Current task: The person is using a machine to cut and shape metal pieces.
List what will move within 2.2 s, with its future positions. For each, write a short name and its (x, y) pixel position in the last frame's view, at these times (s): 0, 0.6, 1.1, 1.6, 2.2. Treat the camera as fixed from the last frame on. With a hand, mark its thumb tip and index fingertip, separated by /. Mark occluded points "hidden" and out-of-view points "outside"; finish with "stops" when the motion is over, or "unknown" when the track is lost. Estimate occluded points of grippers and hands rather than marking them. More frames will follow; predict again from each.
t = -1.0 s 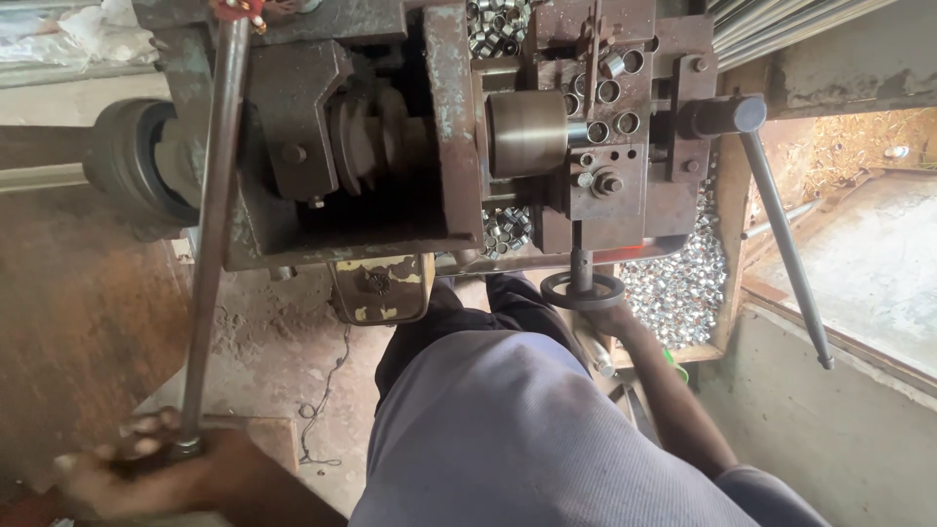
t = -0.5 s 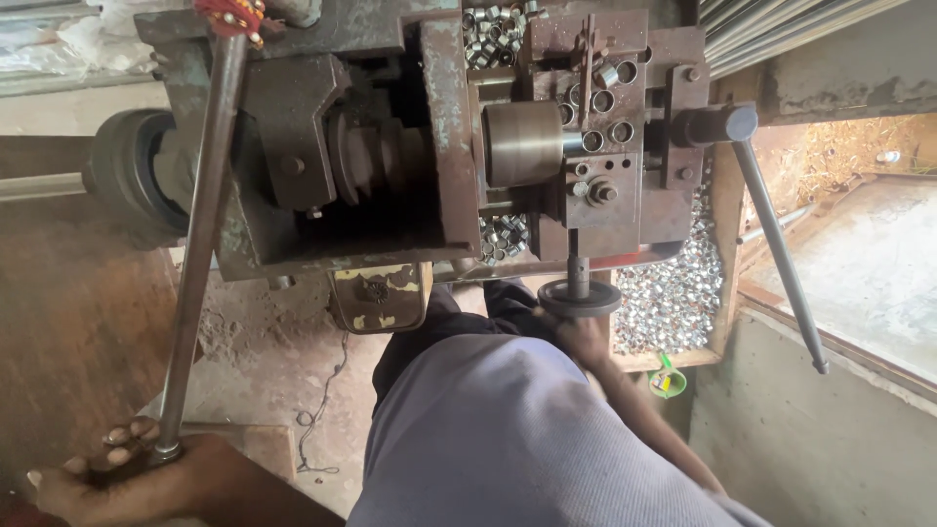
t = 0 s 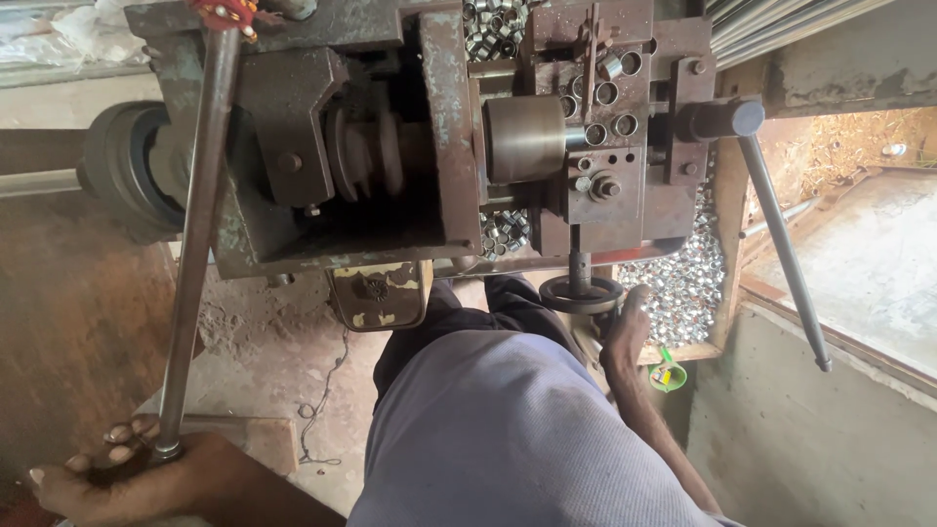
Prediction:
right hand: (649, 289)/(601, 308) (546, 296)/(550, 293) (549, 305)/(550, 288) (601, 318)/(587, 316) (645, 286)/(601, 301)

